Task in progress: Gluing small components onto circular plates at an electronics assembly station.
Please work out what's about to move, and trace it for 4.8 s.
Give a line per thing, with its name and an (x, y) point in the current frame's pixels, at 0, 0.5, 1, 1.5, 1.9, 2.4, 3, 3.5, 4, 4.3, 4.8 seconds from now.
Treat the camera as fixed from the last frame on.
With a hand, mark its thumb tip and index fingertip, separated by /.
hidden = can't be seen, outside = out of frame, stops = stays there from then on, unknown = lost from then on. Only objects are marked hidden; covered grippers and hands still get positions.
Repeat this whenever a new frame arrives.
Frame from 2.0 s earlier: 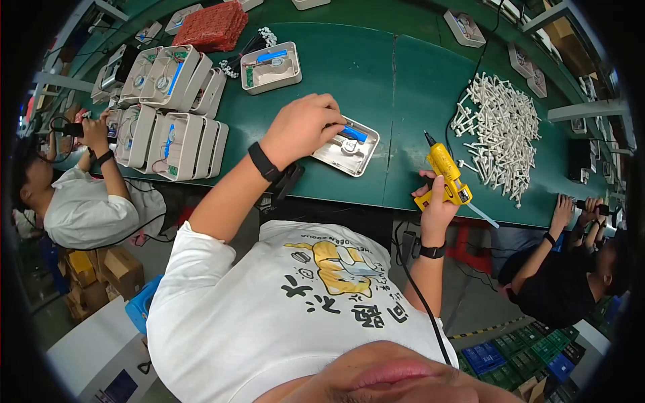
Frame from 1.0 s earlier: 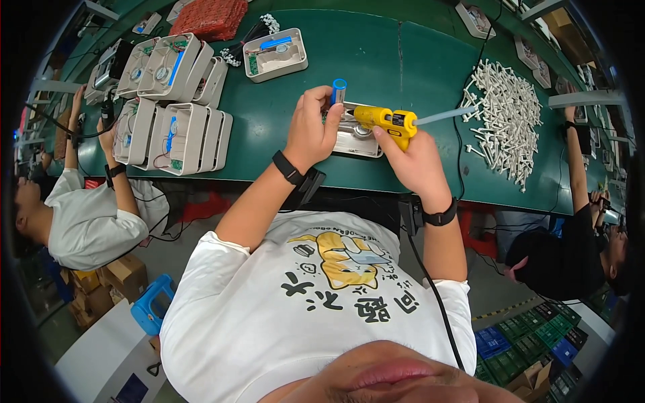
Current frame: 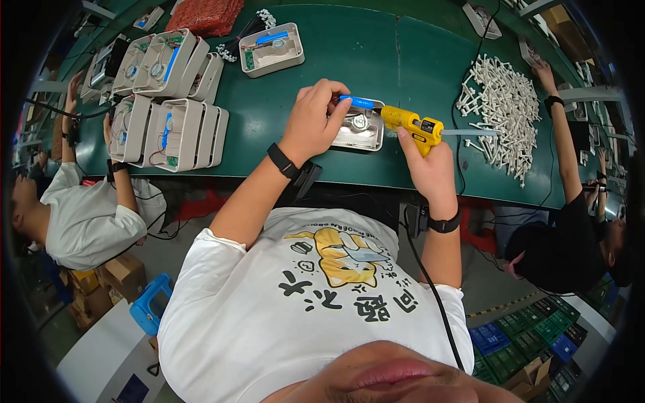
yellow hot glue gun: (412, 124) (413, 131) (411, 128) (414, 127) (415, 118) (423, 131) (416, 129) (387, 120) (400, 125) (454, 155) (447, 154)
beige plastic housing with electronics: (350, 125) (350, 125) (350, 125) (350, 123) (350, 124) (351, 124) (349, 124) (345, 123) (346, 121) (406, 78) (485, 22)
blue cylindrical battery: (357, 102) (355, 102) (356, 103) (357, 109) (355, 109) (353, 107) (348, 105) (340, 104) (345, 102) (406, 63) (478, 14)
left hand: (348, 103)/(347, 94) (348, 103)/(344, 97) (349, 104)/(346, 98) (345, 96)/(341, 89) (351, 105)/(351, 100) (348, 105)/(352, 99) (341, 107)/(352, 100) (333, 113)/(351, 101) (321, 108)/(339, 90) (377, 63)/(384, 58) outside
right hand: (401, 133)/(406, 136) (403, 140)/(411, 140) (399, 138)/(407, 137) (404, 136)/(407, 135) (406, 125)/(409, 132) (413, 137)/(414, 140) (403, 136)/(409, 136) (377, 133)/(386, 131) (387, 136)/(392, 130) (450, 157)/(441, 152) (438, 157)/(436, 149)

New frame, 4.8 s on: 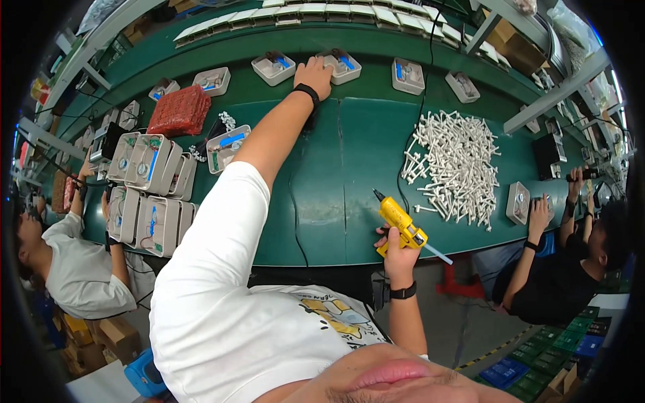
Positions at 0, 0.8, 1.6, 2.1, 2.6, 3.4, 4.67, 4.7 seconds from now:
yellow hot glue gun: (401, 223) (402, 226) (422, 216) (424, 220) (420, 219) (331, 231) (359, 235) (359, 235)
beige plastic housing with electronics: (341, 66) (296, 62) (316, 216) (259, 218) (305, 235) stops
blue cylindrical battery: (347, 63) (305, 62) (322, 195) (254, 206) (305, 221) (289, 208) (302, 222) (302, 222)
beige plastic housing with electronics: (273, 69) (269, 78) (302, 153) (241, 179) stops
left hand: (325, 81)/(328, 68) (277, 65)/(277, 65) (301, 189)/(312, 179) (255, 228)/(253, 222) (293, 224)/(285, 221) (281, 223)/(276, 221) (295, 227)/(294, 219) (295, 227)/(294, 219)
right hand: (391, 228)/(391, 220) (392, 230)/(392, 222) (419, 219)/(408, 216) (420, 222)/(410, 218) (415, 222)/(406, 217) (326, 243)/(330, 238) (349, 244)/(356, 242) (350, 245)/(356, 242)

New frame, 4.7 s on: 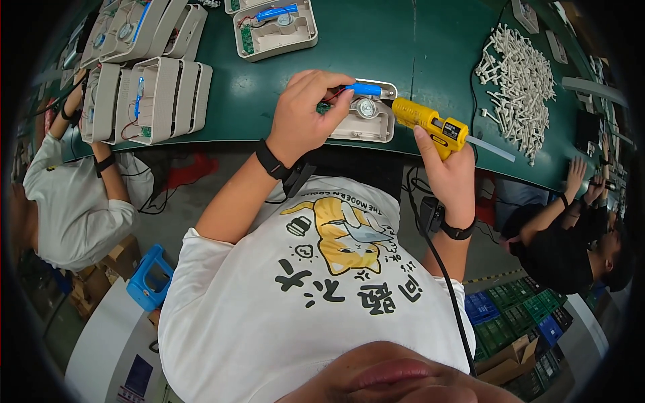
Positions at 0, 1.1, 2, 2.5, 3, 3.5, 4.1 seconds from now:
yellow hot glue gun: (428, 122) (433, 120) (399, 115) (446, 111) (478, 121) (478, 119) (484, 122)
beige plastic housing with electronics: (358, 111) (358, 109) (358, 111) (360, 105) outside stops
blue cylindrical battery: (363, 90) (363, 89) (354, 89) (357, 85) outside stops
beige plastic housing with electronics: hidden hidden hidden hidden outside outside (393, 110)
blue cylindrical battery: hidden hidden hidden hidden outside outside (402, 98)
left hand: (349, 95)/(350, 84) (342, 90)/(356, 80) (330, 100)/(354, 80) (341, 130)/(341, 74) outside outside (380, 111)/(377, 101)
right hand: (418, 131)/(420, 129) (421, 129)/(422, 128) (386, 126)/(393, 122) (427, 119)/(426, 111) (476, 124)/(461, 119) (476, 124)/(461, 118) (483, 126)/(466, 118)

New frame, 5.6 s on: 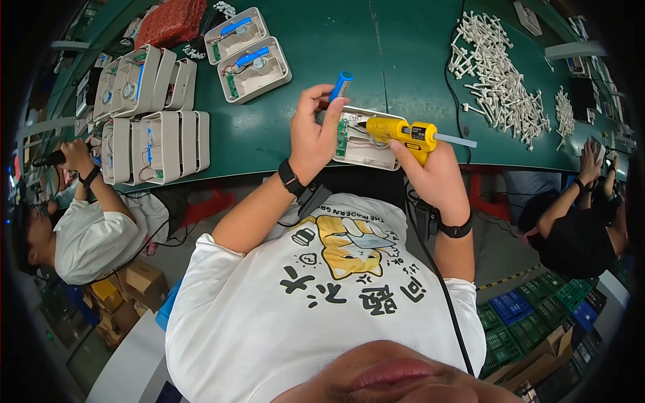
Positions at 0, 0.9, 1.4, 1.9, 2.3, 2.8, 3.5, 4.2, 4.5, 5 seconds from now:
yellow hot glue gun: (402, 133) (438, 149) (436, 146) (438, 155) (441, 154) (406, 147) (471, 128) (463, 121) (464, 124) (471, 127)
beige plastic housing with electronics: (368, 139) (373, 140) (371, 139) (371, 143) (372, 142) (372, 143) (366, 120) outside stops
blue cylindrical battery: (341, 88) (381, 123) (379, 125) (378, 125) (378, 124) (372, 124) (369, 104) outside stops
beige plastic housing with electronics: hidden hidden hidden hidden hidden hidden hidden outside outside (385, 90)
blue cylindrical battery: hidden hidden hidden hidden hidden hidden hidden outside outside (389, 76)
left hand: (342, 102)/(333, 91) (369, 127)/(364, 115) (365, 121)/(363, 112) (363, 128)/(372, 118) (362, 126)/(373, 116) (346, 131)/(370, 115) (335, 100)/(348, 85) outside outside (362, 115)/(363, 69)
right hand: (396, 147)/(399, 139) (429, 159)/(429, 153) (425, 153)/(426, 148) (427, 164)/(428, 158) (429, 164)/(433, 156) (395, 161)/(402, 152) (461, 129)/(450, 127) (458, 122)/(447, 120) (458, 125)/(447, 122) (467, 128)/(452, 125)

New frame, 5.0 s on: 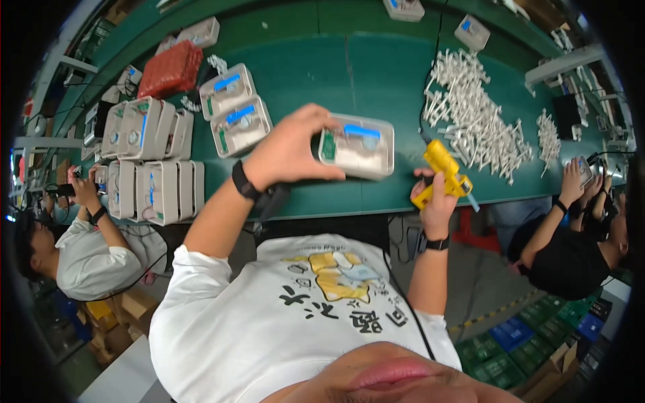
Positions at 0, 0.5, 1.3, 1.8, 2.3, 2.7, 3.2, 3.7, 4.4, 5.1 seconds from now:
yellow hot glue gun: (444, 171) (442, 168) (390, 181) (387, 188) (348, 191) (387, 194) (387, 198) (388, 191) (391, 198) (360, 195)
beige plastic housing with electronics: (356, 146) (341, 192) (329, 196) (321, 197) (326, 194) (324, 197) (324, 197) (321, 196) (321, 196) (316, 197)
blue cylindrical battery: (361, 132) (334, 186) (320, 192) (302, 170) (284, 161) (296, 179) (305, 187) (307, 188) (315, 186) (307, 185)
left hand: (336, 171)/(337, 126) (327, 178)/(321, 172) (319, 181)/(308, 177) (307, 170)/(302, 169) (300, 165)/(294, 163) (308, 179)/(299, 178) (313, 182)/(305, 182) (314, 183)/(306, 175) (315, 178)/(323, 166) (305, 183)/(320, 167)
right hand: (440, 173)/(427, 171) (438, 171)/(425, 169) (387, 188)/(371, 194) (380, 200)/(369, 202) (340, 205)/(346, 195) (376, 206)/(379, 203) (377, 208)/(381, 203) (377, 201)/(379, 198) (380, 210)/(383, 202) (350, 207)/(357, 200)

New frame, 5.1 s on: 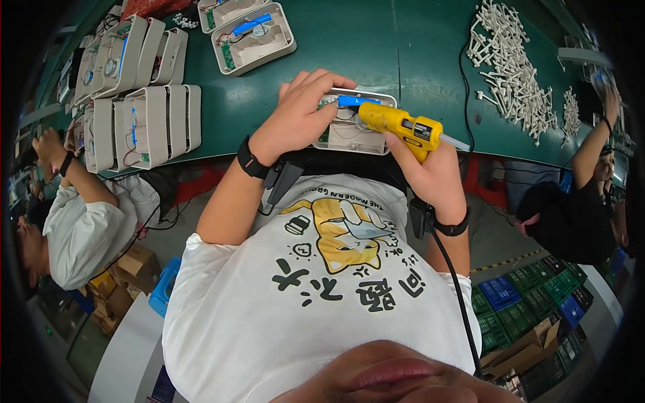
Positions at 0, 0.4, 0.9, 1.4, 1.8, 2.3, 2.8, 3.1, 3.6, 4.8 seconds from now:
yellow hot glue gun: (400, 125) (401, 125) (466, 112) (471, 111) (468, 112) (468, 113) (475, 113) (475, 109) stops
beige plastic housing with electronics: (355, 121) (352, 123) (362, 117) outside stops
blue cylindrical battery: (358, 102) (349, 101) (366, 97) outside stops
beige plastic housing with electronics: hidden hidden hidden outside outside outside outside outside (320, 1) (372, 32)
left hand: (331, 106)/(350, 89) (326, 108)/(350, 90) (318, 100)/(334, 82) outside outside outside outside outside outside (330, 6)/(323, 2)
right hand: (390, 137)/(394, 131) (388, 135)/(393, 128) (450, 119)/(439, 116) (465, 116)/(452, 111) (460, 115)/(448, 109) (459, 116)/(449, 110) (466, 116)/(454, 111) (470, 112)/(456, 106) stops

